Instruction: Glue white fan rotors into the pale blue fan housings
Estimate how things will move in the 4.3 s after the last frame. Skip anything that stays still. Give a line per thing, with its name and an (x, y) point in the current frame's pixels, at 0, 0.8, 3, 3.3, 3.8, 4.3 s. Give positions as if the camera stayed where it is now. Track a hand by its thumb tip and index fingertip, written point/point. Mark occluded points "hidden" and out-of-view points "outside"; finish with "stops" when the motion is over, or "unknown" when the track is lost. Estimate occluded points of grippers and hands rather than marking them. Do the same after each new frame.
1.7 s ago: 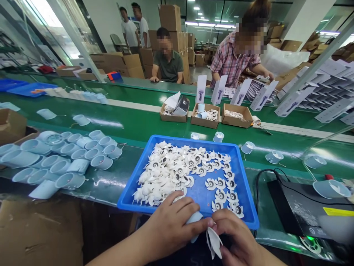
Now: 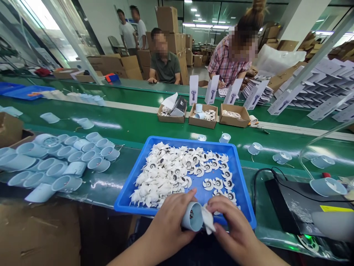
pale blue fan housing: (192, 216) (193, 215) (196, 139) stops
pale blue fan housing: hidden hidden (226, 233) (237, 256) (222, 235) (110, 202)
white glue bottle with green cap: (336, 225) (336, 225) outside outside outside (317, 244)
left hand: (192, 223)/(198, 192) (193, 212)/(198, 195) (230, 253)/(242, 218) outside/(249, 246) (228, 259)/(230, 222) (107, 202)/(104, 189)
right hand: (212, 221)/(205, 210) (195, 211)/(192, 208) outside/(313, 175) outside/(298, 214) outside/(312, 189) (170, 227)/(166, 194)

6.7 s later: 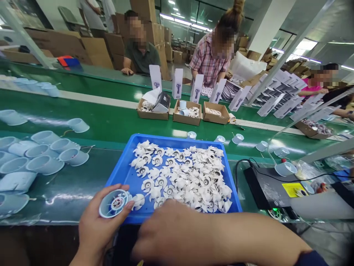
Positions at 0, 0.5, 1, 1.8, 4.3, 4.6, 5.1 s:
pale blue fan housing: (114, 204) (122, 201) (132, 219) (177, 223) (216, 132) stops
pale blue fan housing: hidden hidden hidden hidden (208, 214) (223, 225) (220, 220)
white glue bottle with green cap: (326, 205) (326, 205) (326, 205) hidden (350, 178) outside (321, 174)
left hand: (132, 197)/(121, 186) (136, 198)/(125, 186) (145, 217)/(131, 202) (181, 219)/(182, 202) (213, 233)/(215, 200) (236, 239)/(231, 216) (233, 252)/(227, 196)

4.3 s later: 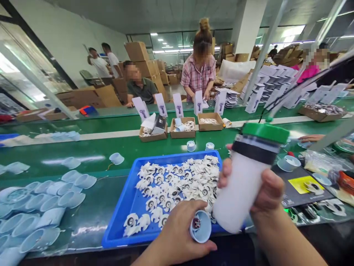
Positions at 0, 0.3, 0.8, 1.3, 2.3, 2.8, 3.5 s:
pale blue fan housing: (200, 226) (214, 236) (212, 230) (151, 205) (154, 220) (177, 229) (178, 231)
white fan rotor: hidden hidden hidden hidden (197, 203) (194, 218) (197, 212)
white glue bottle with green cap: (247, 177) (244, 178) (249, 175) (268, 187) stops
left hand: (208, 246)/(205, 211) (227, 249)/(220, 225) (225, 263)/(219, 205) (163, 204)/(156, 193) (167, 223)/(158, 203) (189, 239)/(185, 210) (189, 239)/(187, 211)
right hand: (265, 172)/(231, 167) (249, 183)/(220, 173) (268, 179)/(237, 169) (203, 204)/(196, 200) (194, 200)/(194, 197) (198, 220)/(193, 209) (201, 210)/(194, 208)

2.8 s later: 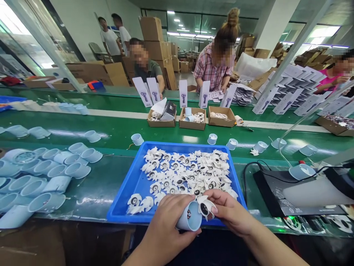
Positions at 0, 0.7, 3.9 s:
pale blue fan housing: (190, 216) (192, 217) (202, 137)
left hand: (195, 227)/(196, 199) (196, 227)/(198, 200) (196, 213)/(204, 186)
right hand: (211, 211)/(204, 199) (214, 202)/(204, 198) unknown

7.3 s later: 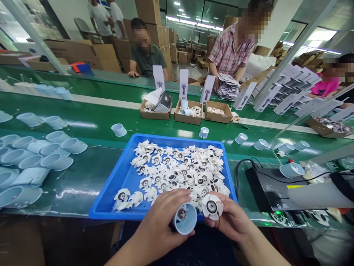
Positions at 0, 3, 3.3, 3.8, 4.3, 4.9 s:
pale blue fan housing: (185, 218) (199, 130) stops
pale blue fan housing: hidden (216, 213) (231, 228) (211, 206) (156, 177) (154, 190)
white glue bottle with green cap: (324, 194) (300, 194) (306, 184) (298, 177) (335, 200) (335, 200)
left hand: (188, 225)/(190, 200) (211, 232)/(215, 195) (227, 237)/(227, 219) (206, 221)/(210, 189) (166, 181)/(159, 168) (168, 195)/(159, 176)
right hand: (218, 205)/(207, 205) (330, 202)/(278, 159) (331, 204)/(274, 148) (325, 191)/(282, 152) (225, 197)/(220, 198) (214, 200)/(209, 193)

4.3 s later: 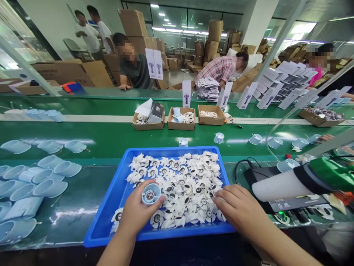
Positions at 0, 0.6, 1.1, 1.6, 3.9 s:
pale blue fan housing: (151, 194) (144, 214) (187, 224) (188, 228) (182, 144)
white fan rotor: hidden (211, 213) (208, 214) (195, 213) hidden
left hand: (163, 195)/(155, 182) (165, 211)/(154, 192) (187, 232)/(192, 207) (194, 224)/(197, 212) (177, 222)/(177, 203)
right hand: (224, 205)/(219, 206) (211, 212)/(206, 205) (213, 214)/(204, 212) (195, 225)/(189, 220) unknown

